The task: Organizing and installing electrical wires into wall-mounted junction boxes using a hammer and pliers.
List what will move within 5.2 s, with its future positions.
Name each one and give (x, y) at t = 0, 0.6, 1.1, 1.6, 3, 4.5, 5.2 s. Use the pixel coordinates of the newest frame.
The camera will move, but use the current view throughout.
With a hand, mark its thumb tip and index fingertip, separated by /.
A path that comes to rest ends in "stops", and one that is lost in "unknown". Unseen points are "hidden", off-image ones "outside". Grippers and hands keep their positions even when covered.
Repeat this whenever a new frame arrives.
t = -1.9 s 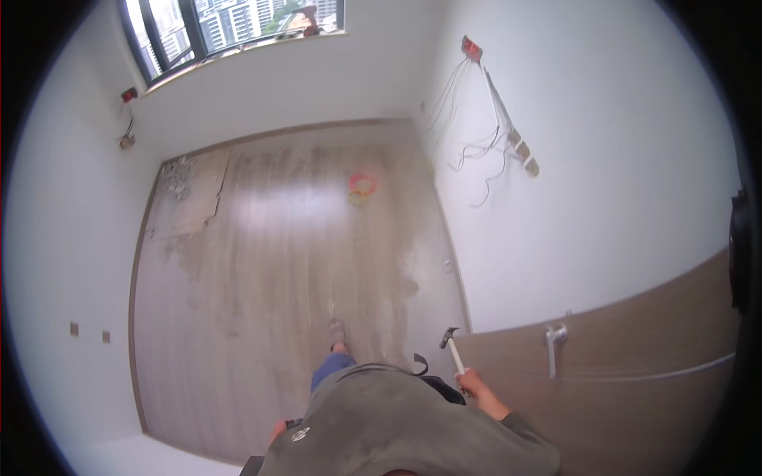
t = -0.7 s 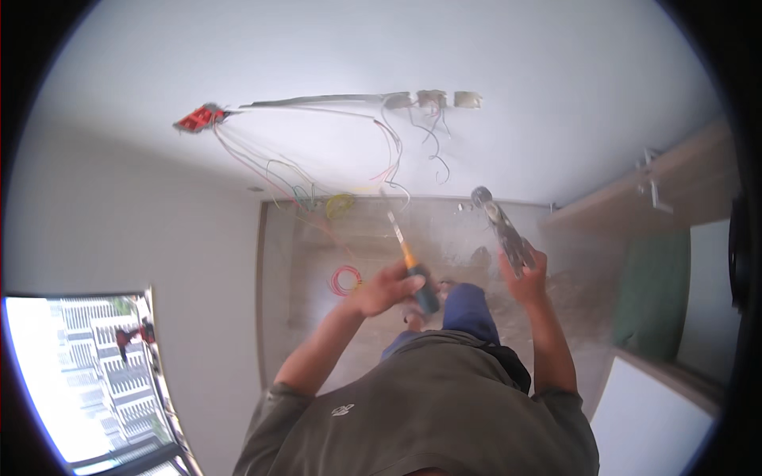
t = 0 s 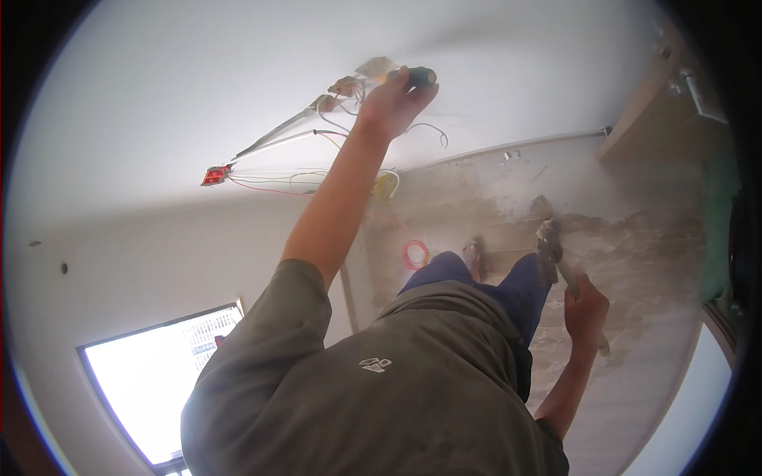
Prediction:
claw hammer with pale handle: (564, 269) (534, 241) (528, 244) (499, 176) (460, 178) (426, 164) (432, 199)
green and orange screwdriver: (402, 77) (382, 84) (373, 84) (365, 87) (346, 98) (332, 102) (326, 126)
left hand: (409, 73)/(419, 73) (386, 78)/(396, 77) (377, 77)/(387, 74) (370, 80)/(380, 78) (346, 91)/(359, 88) (326, 97)/(341, 88) (325, 106)/(325, 111)
right hand: (573, 288)/(574, 269) (532, 264)/(540, 248) (514, 256)/(522, 249) (489, 181)/(476, 189) (489, 167)/(456, 175) (420, 156)/(404, 169) (432, 195)/(424, 212)

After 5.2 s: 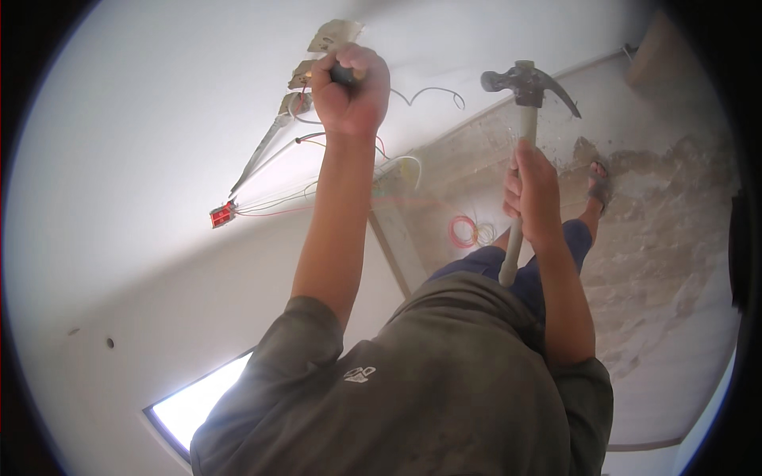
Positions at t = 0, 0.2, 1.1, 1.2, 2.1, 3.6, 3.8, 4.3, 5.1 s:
claw hammer with pale handle: (525, 143) (557, 144) (583, 148) (579, 151) (584, 157) (590, 177) (596, 184) (605, 182) (535, 88)
green and orange screwdriver: (339, 74) (348, 47) (340, 70) (344, 59) (346, 68) (355, 111) (350, 85) (347, 68) (332, 39)
left hand: (329, 47)/(332, 53) (339, 26)/(342, 27) (341, 47)/(347, 48) (346, 38)/(355, 40) (338, 46)/(339, 45) (340, 94)/(362, 100) (337, 70)/(352, 73) (333, 57)/(351, 49) (304, 38)/(327, 22)
right hand: (525, 137)/(518, 164) (554, 141)/(547, 168) (580, 146)/(575, 168) (577, 147)/(573, 172) (581, 150)/(576, 169) (582, 170)/(583, 185) (590, 176)/(591, 191) (599, 173)/(599, 190) (504, 103)/(490, 120)

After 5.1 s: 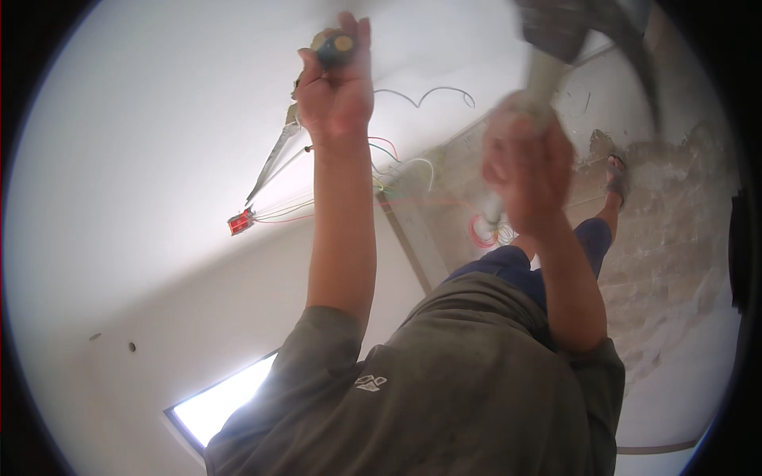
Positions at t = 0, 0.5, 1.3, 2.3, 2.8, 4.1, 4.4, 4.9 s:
claw hammer with pale handle: (538, 95) (425, 92) (553, 122) (584, 169) (543, 210) (601, 183) (601, 182) (595, 186)
green and orange screwdriver: (329, 51) (330, 60) (350, 70) (354, 122) (346, 123) (340, 107) stops
left hand: (301, 53)/(322, 34) (310, 57)/(332, 35) (334, 65)/(355, 47) (366, 125)/(380, 125) (353, 128)/(374, 122) (325, 105)/(350, 100) (336, 104)/(360, 100) (337, 107)/(359, 104)
right hand: (505, 115)/(493, 132) (413, 90)/(428, 116) (543, 124)/(538, 152) (575, 166)/(564, 199) (538, 206)/(530, 232) (599, 176)/(587, 203) (600, 175)/(588, 202) (593, 177)/(582, 203)

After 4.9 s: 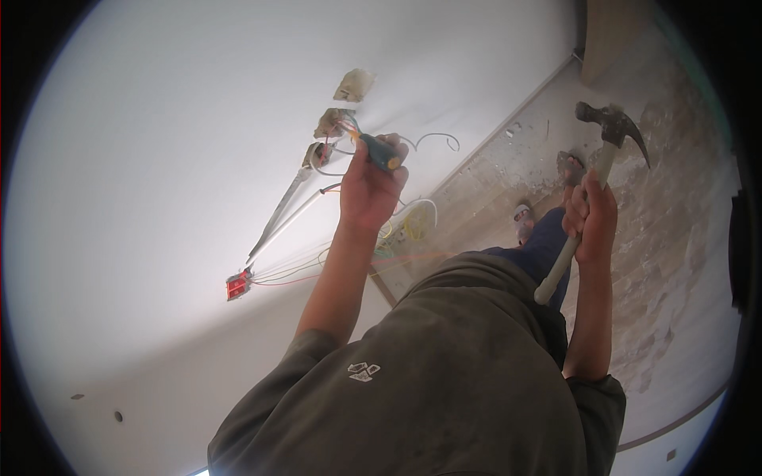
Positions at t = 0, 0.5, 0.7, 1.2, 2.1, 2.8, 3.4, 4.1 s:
claw hammer with pale handle: (596, 178) (594, 183) (591, 185) (617, 221) (591, 237) (578, 245) (606, 222) (614, 183)
green and orange screwdriver: (367, 144) (366, 150) (366, 152) (365, 158) (345, 177) (342, 158) (357, 131) (367, 115)
left hand: (360, 143)/(381, 139) (364, 151)/(384, 147) (368, 154)/(386, 151) (374, 164)/(388, 159) (341, 180)/(362, 181) (342, 167)/(368, 152) (346, 133)/(366, 120) (355, 115)/(373, 103)
right hand: (594, 171)/(589, 196) (590, 176)/(581, 190) (592, 180)/(581, 192) (627, 187)/(623, 205) (597, 197)/(599, 221) (590, 210)/(589, 227) (614, 192)/(612, 204) (617, 151)/(618, 160)

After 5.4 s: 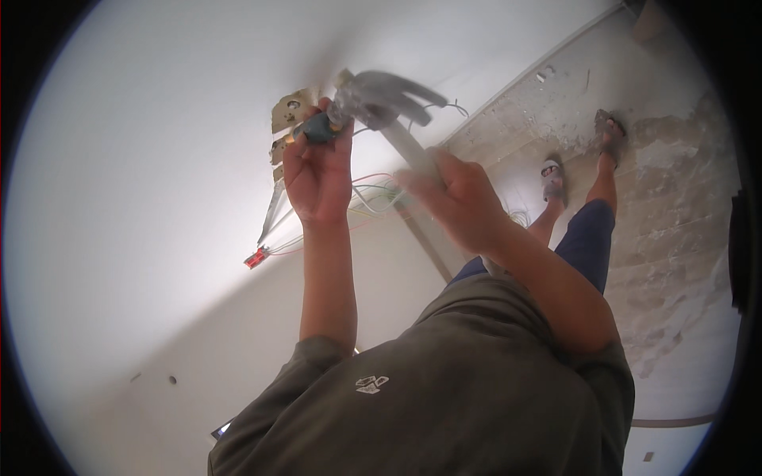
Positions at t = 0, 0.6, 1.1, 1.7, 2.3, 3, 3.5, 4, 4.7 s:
claw hammer with pale handle: (414, 157) (490, 147) (453, 171) (591, 132) (619, 284) (676, 190) (695, 106) (688, 109) (688, 109)
green and orange screwdriver: (308, 130) (319, 138) (310, 132) (399, 154) (559, 227) (656, 193) (681, 114) (670, 88) (670, 88)
left hand: (299, 138)/(311, 112) (309, 144)/(320, 122) (297, 140)/(312, 111) (413, 179)/(424, 157) (545, 265)/(555, 242) (565, 268)/(565, 260) (576, 296)/(570, 293) (595, 294)/(588, 289) (511, 289)/(517, 279)
right hand: (412, 176)/(424, 181) (471, 169)/(477, 180) (422, 200)/(423, 192) (577, 136)/(579, 156) (610, 294)/(606, 294) (656, 185)/(654, 193) (683, 106)/(681, 111) (678, 159)/(682, 159) (712, 223)/(711, 225)

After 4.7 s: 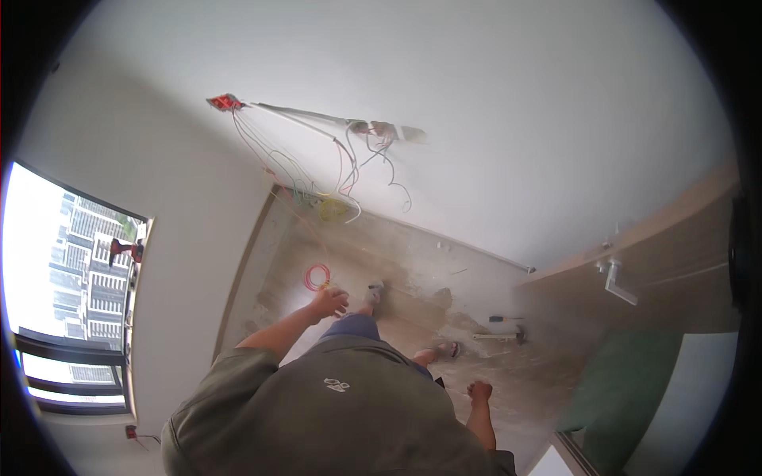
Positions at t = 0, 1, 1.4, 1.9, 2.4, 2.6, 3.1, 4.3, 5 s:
white conduit pipe: (293, 119) (290, 116) (292, 114) (289, 112) (295, 110) (297, 110) (296, 109) (283, 114) (272, 118)
bundle of colored wires: (348, 175) (348, 175) (356, 160) (356, 155) (355, 160) (357, 161) (347, 162) (350, 175) (343, 145)
left hand: (346, 295)/(349, 296) (339, 138)/(346, 141) (344, 133)/(351, 138) (351, 128)/(357, 137) (348, 124)/(354, 131) (346, 122)/(353, 129) (345, 122)/(352, 130) (338, 178)/(345, 173) (331, 148)/(341, 150)
right hand: (475, 380)/(473, 380) (343, 176)/(364, 158) (353, 158)/(357, 157) (354, 148)/(357, 148) (354, 156)/(354, 155) (353, 165)/(354, 163) (342, 171)/(352, 166) (356, 177)/(362, 177) (349, 145)/(355, 148)

